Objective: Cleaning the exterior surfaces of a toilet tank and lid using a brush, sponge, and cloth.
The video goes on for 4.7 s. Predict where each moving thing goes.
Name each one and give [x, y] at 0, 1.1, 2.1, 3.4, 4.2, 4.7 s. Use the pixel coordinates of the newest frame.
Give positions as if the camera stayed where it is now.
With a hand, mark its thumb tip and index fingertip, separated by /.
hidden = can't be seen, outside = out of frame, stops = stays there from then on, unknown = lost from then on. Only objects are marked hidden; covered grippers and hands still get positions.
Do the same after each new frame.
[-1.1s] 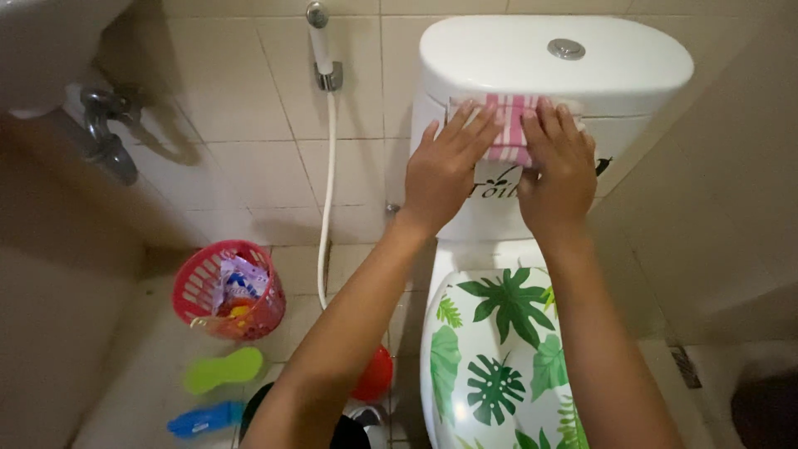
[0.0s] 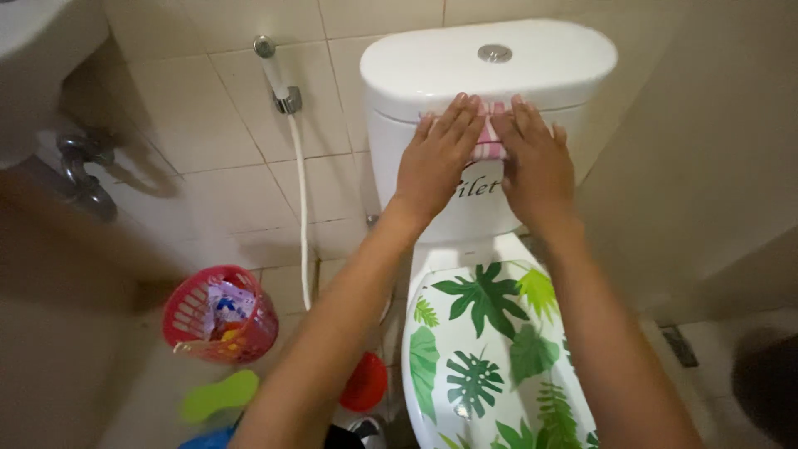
pink and white striped cloth: [489, 131] [557, 134] [448, 249] [478, 366] [492, 422] [502, 425]
left hand: [456, 150]/[480, 108] [534, 157]/[557, 125] [419, 261]/[439, 244] [439, 385]/[465, 360] [456, 427]/[481, 398] [460, 419]/[491, 381]
right hand: [514, 161]/[498, 108] [573, 163]/[564, 117] [464, 268]/[452, 243] [497, 404]/[488, 375] outside/[501, 432] outside/[515, 443]

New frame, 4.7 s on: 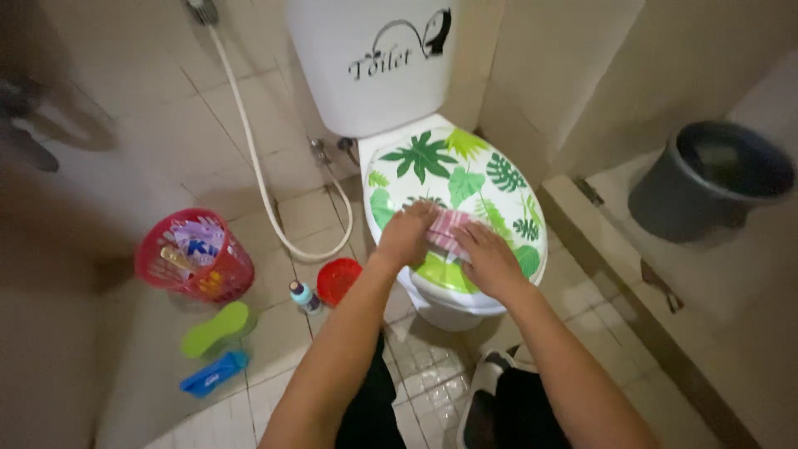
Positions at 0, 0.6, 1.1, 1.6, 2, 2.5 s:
pink and white striped cloth: [448, 231] [424, 213] [337, 214] [247, 270] [209, 309] [233, 327]
left hand: [420, 245]/[436, 209] [411, 238]/[411, 202] [330, 237]/[318, 205] [238, 281]/[236, 261] [194, 328]/[190, 300] [228, 348]/[228, 325]
right hand: [467, 263]/[456, 229] [446, 227]/[433, 209] [360, 221]/[335, 206] [267, 276]/[245, 259] [223, 316]/[209, 297] [247, 322]/[231, 318]

